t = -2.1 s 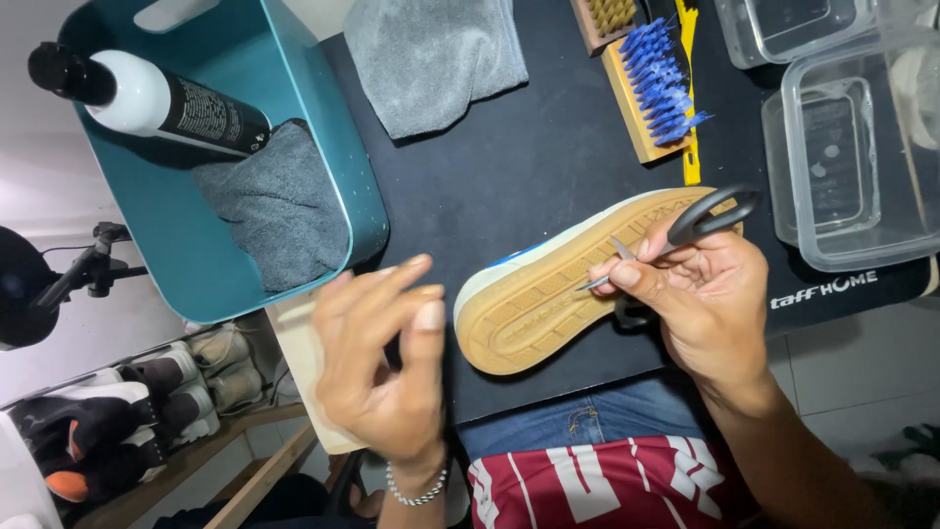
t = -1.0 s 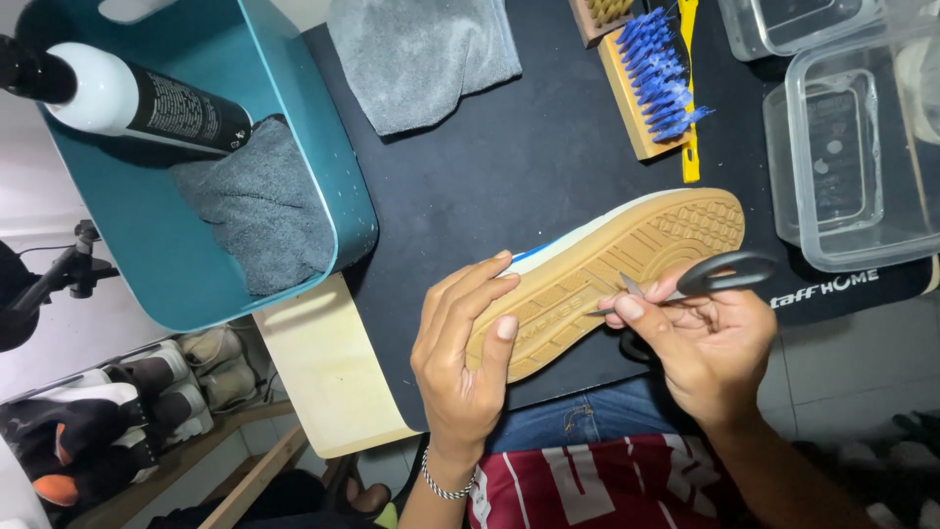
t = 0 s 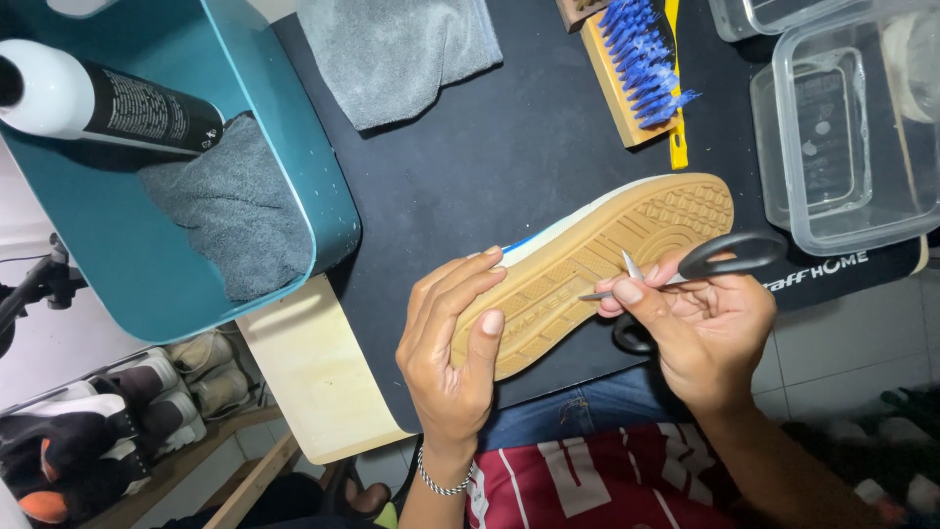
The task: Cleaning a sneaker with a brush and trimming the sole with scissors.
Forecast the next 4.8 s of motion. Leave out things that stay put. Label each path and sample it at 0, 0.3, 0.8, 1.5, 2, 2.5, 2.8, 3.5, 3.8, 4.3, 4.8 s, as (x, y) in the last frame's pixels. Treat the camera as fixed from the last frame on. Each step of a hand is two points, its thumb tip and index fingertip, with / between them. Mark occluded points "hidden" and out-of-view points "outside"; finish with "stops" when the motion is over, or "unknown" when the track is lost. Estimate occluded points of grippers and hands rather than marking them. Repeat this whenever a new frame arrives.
black-handled scissors: (670, 281) (683, 260) (668, 254) (654, 247) (656, 245) (666, 246) (666, 257) (664, 243) (652, 247) (680, 252) (665, 274)
left hand: (493, 307)/(502, 278) (492, 308)/(502, 279) (494, 308)/(502, 279) (501, 308)/(508, 280) (499, 312)/(506, 284) (583, 301)/(556, 288) (608, 309)/(580, 303) (166, 289)/(39, 279) (391, 312)/(385, 302) (440, 323)/(447, 298) (444, 326)/(448, 297)
right hand: (622, 282)/(649, 286) (636, 256)/(659, 260) (622, 258)/(648, 256) (607, 256)/(632, 253) (609, 253)/(636, 246) (622, 259)/(651, 248) (612, 286)/(645, 274) (611, 258)/(636, 249) (602, 255)/(628, 251) (629, 250)/(662, 254) (610, 281)/(640, 282)

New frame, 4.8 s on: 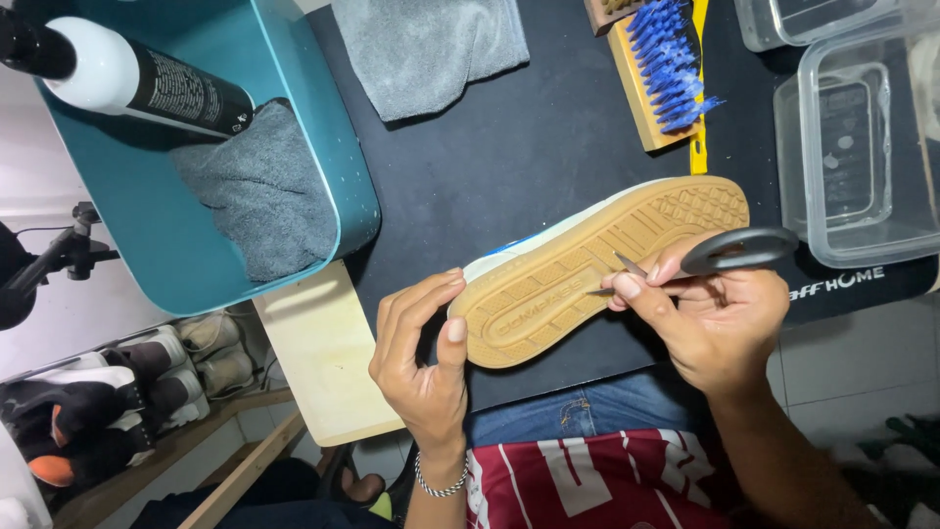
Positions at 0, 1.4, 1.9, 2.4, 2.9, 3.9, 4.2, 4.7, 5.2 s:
black-handled scissors: (676, 279) (636, 307) (652, 292) (667, 292) (731, 268) (703, 273) (694, 283) (648, 297) (682, 287)
left hand: (457, 316)/(462, 289) (453, 318)/(461, 287) (453, 316)/(463, 287) (452, 315)/(462, 286) (479, 325)/(465, 281) (489, 324)/(469, 279) (488, 322)/(468, 277) (488, 320)/(468, 274) (490, 327)/(474, 281)
right hand: (621, 283)/(651, 285) (583, 311)/(618, 314) (597, 299)/(627, 301) (620, 292)/(654, 294) (680, 260)/(714, 272) (653, 269)/(682, 281) (643, 286)/(671, 291) (598, 300)/(631, 305) (636, 285)/(670, 292)

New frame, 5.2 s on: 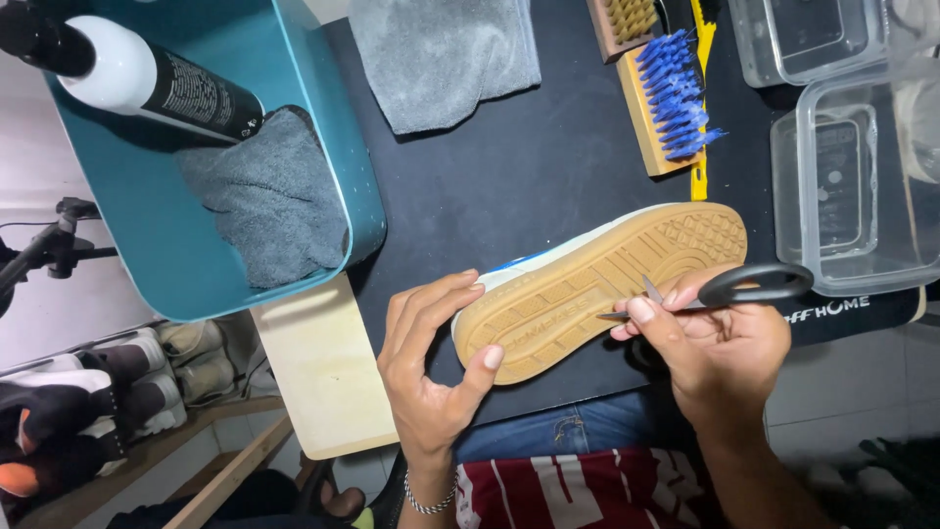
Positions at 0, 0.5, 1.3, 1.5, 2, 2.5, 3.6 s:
black-handled scissors: (683, 307) (619, 313) (593, 313) (601, 301) (665, 279) (766, 274) (637, 221)
white sneaker with tan sole: (593, 289) (587, 290) (581, 287) (581, 288) (584, 293) (581, 305) (569, 319)
left hand: (497, 341)/(481, 294) (550, 388)/(486, 292) (544, 369)/(481, 287) (543, 368)/(478, 286) (543, 369)/(480, 290) (543, 382)/(477, 303) (545, 395)/(467, 303)
right hand: (638, 304)/(671, 312) (566, 324)/(602, 320) (538, 318)/(566, 322) (550, 307)/(578, 309) (617, 275)/(643, 283) (746, 268)/(752, 259) (692, 214)/(732, 162)

